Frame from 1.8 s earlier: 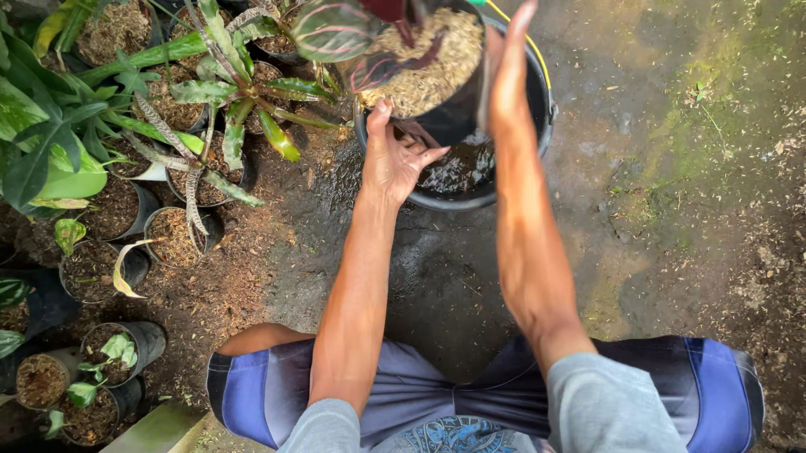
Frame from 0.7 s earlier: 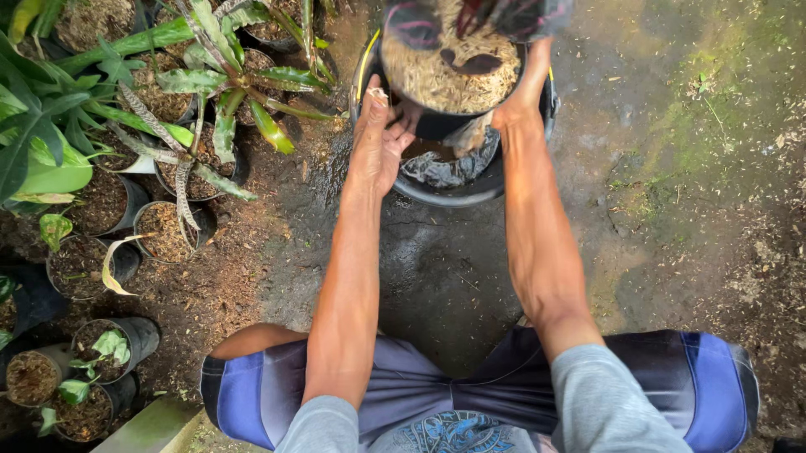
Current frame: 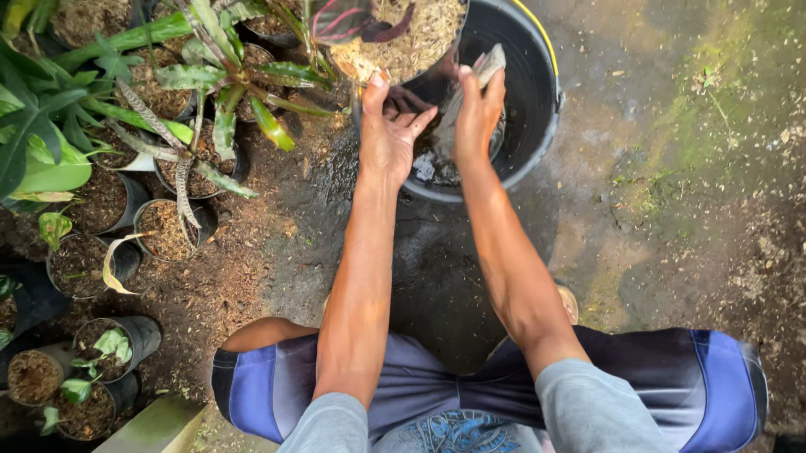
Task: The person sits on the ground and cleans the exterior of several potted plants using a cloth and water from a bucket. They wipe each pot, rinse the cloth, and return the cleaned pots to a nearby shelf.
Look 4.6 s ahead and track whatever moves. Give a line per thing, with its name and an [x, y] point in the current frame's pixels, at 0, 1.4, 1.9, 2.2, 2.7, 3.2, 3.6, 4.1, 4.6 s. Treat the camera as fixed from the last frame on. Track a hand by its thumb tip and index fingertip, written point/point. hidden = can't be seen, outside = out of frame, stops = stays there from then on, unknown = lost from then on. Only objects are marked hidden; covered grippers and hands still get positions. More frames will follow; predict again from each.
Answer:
black pot with pink-striped dark-leaved plant: [401, 35] [422, 56] [445, 69] [421, 33] [445, 70] [449, 62] [432, 46] [435, 55] [414, 43]
grey cloth: [461, 107] [478, 104] [503, 99] [467, 102] [500, 128] [485, 131] [482, 104] [501, 102] [458, 113]
left hand: [379, 85]/[389, 78] [412, 115]/[407, 97] [397, 95]/[398, 84] [397, 86]/[408, 83] [396, 112]/[414, 108] [412, 104]/[403, 82] [404, 99]/[408, 98] [393, 99]/[411, 96] [386, 91]/[404, 100]
right hand: [468, 82]/[483, 58] [543, 1]/outside [560, 31]/[512, 2] [429, 133]/[464, 92] [579, 4]/outside [567, 51]/[524, 20] [461, 142]/[488, 95] outside [416, 154]/[457, 102]

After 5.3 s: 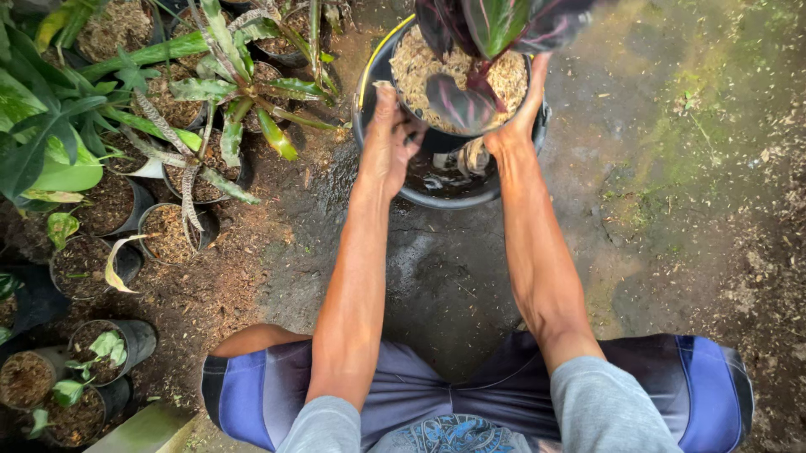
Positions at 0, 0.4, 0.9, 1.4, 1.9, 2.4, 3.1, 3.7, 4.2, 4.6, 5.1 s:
black pot with pink-striped dark-leaved plant: [458, 76] [442, 72] [427, 64] [415, 53] [387, 55] [380, 33] [444, 80] [434, 55] [449, 70] [411, 36] [435, 69]
grey cloth: [475, 154] [481, 135] [496, 54] [454, 154] [438, 174] [449, 102] [480, 146] [468, 115] [488, 129] [451, 98] [488, 116]
left hand: [389, 98]/[393, 89] [411, 107]/[412, 105] [401, 112]/[411, 117] [361, 99]/[402, 93] [344, 101]/[378, 95] [358, 95]/[391, 91] [381, 107]/[394, 94] [401, 99]/[403, 87] [406, 104]/[412, 95] [386, 87]/[410, 83] [396, 113]/[423, 106]
right hand: [548, 49]/[499, 36] [544, 67]/[501, 41] [493, 76]/[504, 42] [442, 75]/[427, 86] [421, 156]/[423, 152] [455, 130]/[444, 94] [520, 22]/[466, 27] [474, 121]/[493, 88] [555, 12]/[518, 20] [413, 144]/[428, 109] [554, 35]/[503, 18]

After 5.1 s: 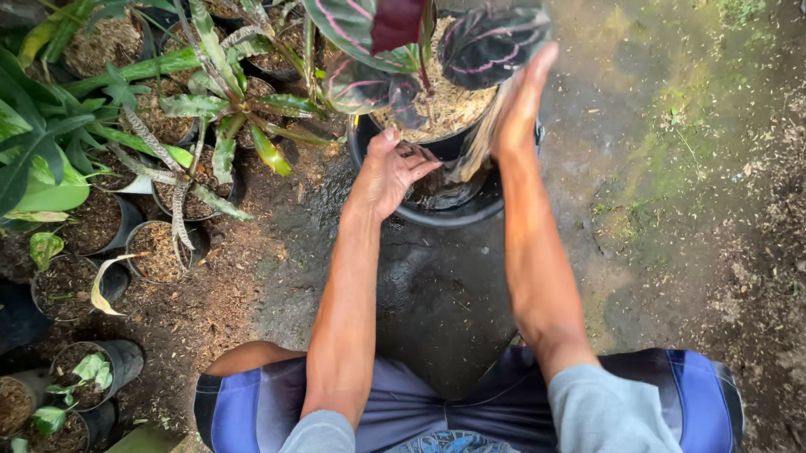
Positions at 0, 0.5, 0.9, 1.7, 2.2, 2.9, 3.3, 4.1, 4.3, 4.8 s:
black pot with pink-striped dark-leaved plant: [431, 91] [405, 81] [390, 78] [426, 101] [426, 107] [462, 109] [541, 70] [450, 77] [470, 60] [442, 77]
grey cloth: [484, 138] [452, 170] [445, 162] [432, 171] stops
left hand: [392, 135]/[418, 125] [350, 126]/[400, 117] [361, 124]/[376, 109] [408, 137]/[381, 127] [403, 143]/[381, 127] [416, 125]/[423, 106] [452, 134]/[452, 114] [409, 129]/[380, 92] [407, 120]/[404, 118] [405, 113]/[385, 96]
right hand: [548, 60]/[497, 41] [480, 77]/[447, 83] [460, 103]/[441, 106] [510, 79]/[494, 85] [500, 99]/[480, 97] [533, 91]/[515, 87] [615, 91]/[604, 69] [500, 107]/[488, 96] [522, 101]/[509, 86] [485, 113]/[482, 114]

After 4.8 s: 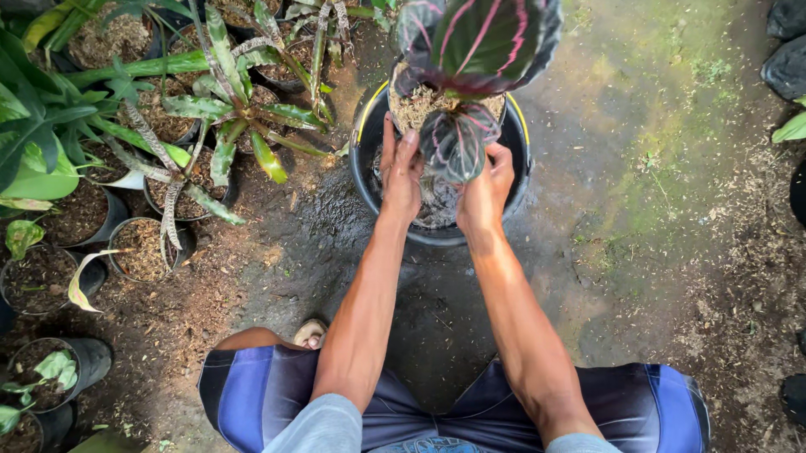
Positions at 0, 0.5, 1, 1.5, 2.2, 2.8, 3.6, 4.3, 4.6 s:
black pot with pink-striped dark-leaved plant: [446, 103] [423, 107] [423, 104] [426, 109] [426, 108] [423, 110] [424, 109] [418, 112] [428, 116]
left hand: [409, 133]/[389, 115] [372, 136]/[386, 124] [381, 137]/[390, 129] [386, 143]/[382, 134] [394, 142]/[387, 136] [387, 147]/[385, 132] [389, 142]/[376, 132] [390, 144]/[372, 133] [398, 143]/[376, 139]
right hand: [483, 141]/[480, 142] [474, 145]/[461, 143] [496, 44]/[474, 64] [498, 117]/[489, 123] [481, 39]/[458, 70] [438, 146]/[441, 159] [453, 166]/[468, 172] [483, 107]/[479, 123] [467, 114]/[457, 126]

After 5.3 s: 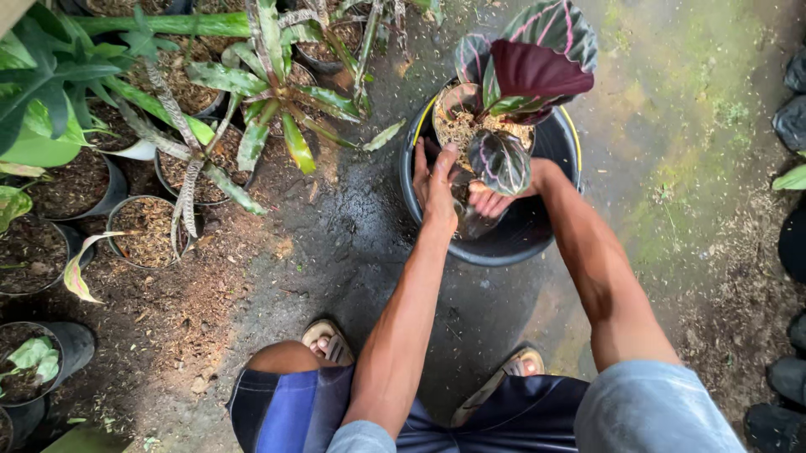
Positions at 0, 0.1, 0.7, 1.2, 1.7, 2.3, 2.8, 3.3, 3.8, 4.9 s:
black pot with pink-striped dark-leaved plant: [484, 126] [481, 124] [483, 120] [485, 118] [492, 115] [523, 122] [557, 128] [629, 123] outside [748, 154]
left hand: [449, 148]/[421, 138] [448, 149]/[420, 138] [446, 151]/[422, 137] [443, 151]/[427, 135] [438, 151]/[430, 126] [470, 152]/[446, 120] [498, 153]/[467, 115] [497, 151]/[471, 119] [465, 193]/[458, 184] [568, 131]/[545, 130]
right hand: [481, 180]/[473, 193] [464, 177]/[462, 189] [548, 117]/[556, 143] [607, 126]/[599, 131] [485, 186]/[485, 179] [572, 167]/[560, 177] [624, 162]/[612, 148] [728, 171]/[693, 154] outside outside/[803, 196]

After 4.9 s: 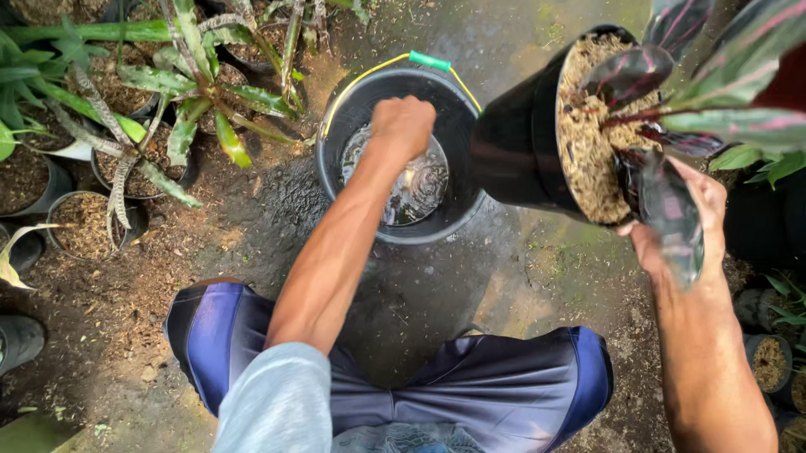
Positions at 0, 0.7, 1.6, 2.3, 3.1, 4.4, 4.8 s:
black pot with pink-striped dark-leaved plant: [589, 128] [388, 66] [376, 46] [434, 86] [695, 69] hidden hidden
left hand: [457, 117]/[445, 118] [295, 69]/[332, 86] [284, 60]/[348, 62] [349, 83]/[367, 76] outside unknown
right hand: [676, 166]/[639, 164] [476, 93]/[452, 105] [445, 130]/[445, 114] [569, 93]/[567, 79] outside unknown

